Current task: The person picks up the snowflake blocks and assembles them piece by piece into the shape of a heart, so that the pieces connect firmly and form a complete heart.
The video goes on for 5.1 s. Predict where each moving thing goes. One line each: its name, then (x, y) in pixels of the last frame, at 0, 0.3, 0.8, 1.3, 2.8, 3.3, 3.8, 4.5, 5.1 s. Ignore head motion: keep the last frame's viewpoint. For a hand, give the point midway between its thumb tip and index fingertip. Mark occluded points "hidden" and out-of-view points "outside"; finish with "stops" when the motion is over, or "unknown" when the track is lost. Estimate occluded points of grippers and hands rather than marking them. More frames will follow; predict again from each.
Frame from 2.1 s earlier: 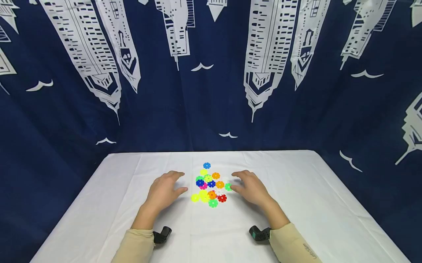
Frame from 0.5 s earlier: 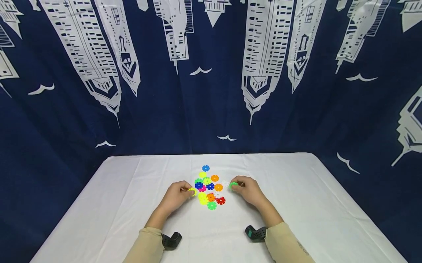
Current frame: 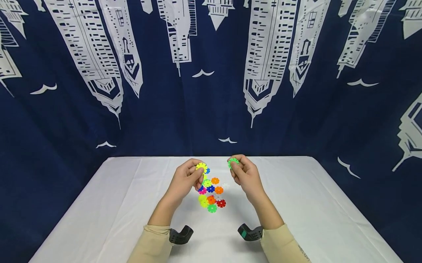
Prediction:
yellow snowflake block: (202, 168) (210, 166) (213, 170) (214, 170) (222, 164) (222, 165) (222, 166) (219, 169) (217, 174)
green snowflake block: (233, 162) (227, 159) (224, 165) (222, 165) (231, 163) (231, 164) (230, 164) (228, 167) (225, 168)
yellow snowflake block: (204, 203) (204, 203) (204, 203) (204, 203) (204, 203) (204, 200) (205, 194) (207, 168) (208, 169)
left hand: (209, 168) (218, 162) (218, 167) (218, 165) (212, 192) (210, 203) (208, 196) (211, 167) (214, 170)
right hand: (234, 162) (230, 155) (224, 164) (223, 165) (227, 164) (227, 164) (226, 165) (223, 167) (222, 170)

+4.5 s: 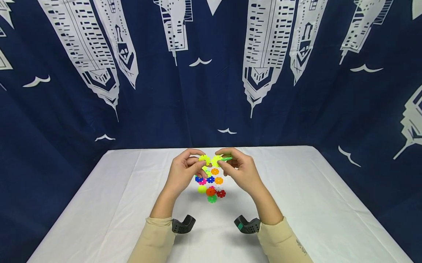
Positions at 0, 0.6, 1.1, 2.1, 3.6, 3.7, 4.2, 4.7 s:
yellow snowflake block: (218, 161) (215, 166) (216, 170) (213, 169) (210, 161) stops
green snowflake block: (226, 159) (224, 160) (222, 162) (218, 159) stops
left hand: (210, 159) (212, 162) (214, 167) (212, 166) (214, 156) (214, 155) (215, 156) (217, 157)

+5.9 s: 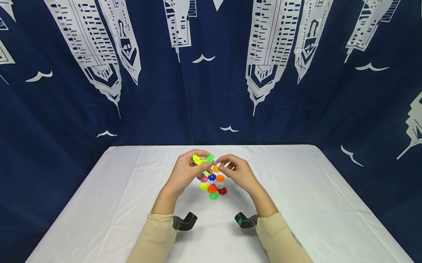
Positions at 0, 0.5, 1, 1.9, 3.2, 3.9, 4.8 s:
white snowflake block: (220, 186) (220, 186) (221, 185) (227, 156) (219, 158) stops
right hand: (222, 165) (223, 183) (223, 187) (231, 156) (224, 156) stops

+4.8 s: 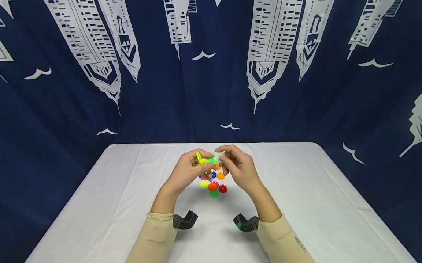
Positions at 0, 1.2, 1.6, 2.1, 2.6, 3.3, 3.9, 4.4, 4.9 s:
yellow snowflake block: (204, 161) (201, 168) (201, 168) (201, 168) (205, 168) (210, 172) (214, 173) (211, 175) (211, 175)
green snowflake block: (214, 160) (207, 157) (206, 156) (204, 156) (207, 160) (211, 162) (212, 162) (210, 165) (211, 166)
yellow snowflake block: (199, 157) (192, 162) (191, 162) (191, 161) (196, 166) (203, 172) (204, 173) stops
white snowflake block: (219, 155) (209, 152) (208, 151) (206, 151) (209, 152) (212, 154) stops
red snowflake block: (223, 188) (223, 188) (223, 189) (225, 186) (225, 155) (221, 154) (222, 154) (220, 156) (219, 157)
left hand: (219, 162) (213, 153) (213, 152) (213, 151) (213, 150) (215, 152) stops
right hand: (223, 156) (223, 176) (227, 191) (228, 185) (228, 157) (225, 156) stops

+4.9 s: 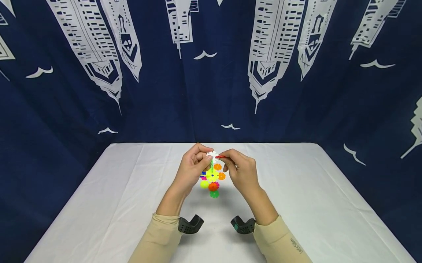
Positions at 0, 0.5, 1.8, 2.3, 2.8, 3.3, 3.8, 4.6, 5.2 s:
green snowflake block: (212, 166) (212, 165) hidden (204, 166) (203, 166) (204, 166) (205, 168) hidden hidden
white snowflake block: (212, 157) (212, 157) (203, 156) (202, 155) (200, 154) (200, 155) (202, 156) (206, 160) (205, 160)
red snowflake block: (220, 157) (220, 157) (213, 154) (211, 153) (209, 151) (210, 152) (212, 153) (216, 158) (214, 157)
orange snowflake block: (222, 176) (222, 176) (222, 176) (222, 176) (221, 177) (221, 177) (223, 178) (228, 161) (224, 156)
right hand: (224, 158) (226, 158) (230, 164) (228, 177) (227, 181) (228, 182) (227, 179) (232, 162) (228, 153)

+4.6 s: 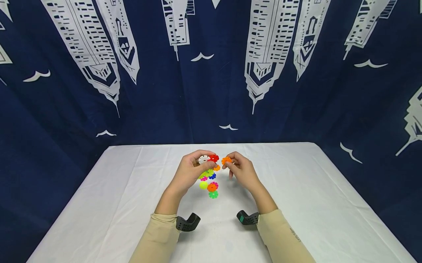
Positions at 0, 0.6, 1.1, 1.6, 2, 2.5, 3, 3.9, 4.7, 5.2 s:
yellow snowflake block: (208, 172) (208, 171) (208, 173) (210, 174) (209, 175) (210, 174) (211, 178) (204, 178) stops
red snowflake block: (214, 158) (212, 157) (213, 158) (213, 158) (212, 158) (213, 157) (209, 156) (201, 161) stops
orange snowflake block: (226, 161) (222, 155) (221, 155) (218, 155) (219, 156) (220, 155) (217, 156) (208, 156) stops
dark orange snowflake block: (212, 187) (212, 187) (212, 187) (212, 187) (212, 187) (212, 187) (212, 187) (212, 187) (214, 184) (219, 165)
right hand: (230, 162) (226, 154) (224, 153) (222, 154) (222, 153) (225, 152) (224, 151) (215, 179) (216, 187) (217, 169)

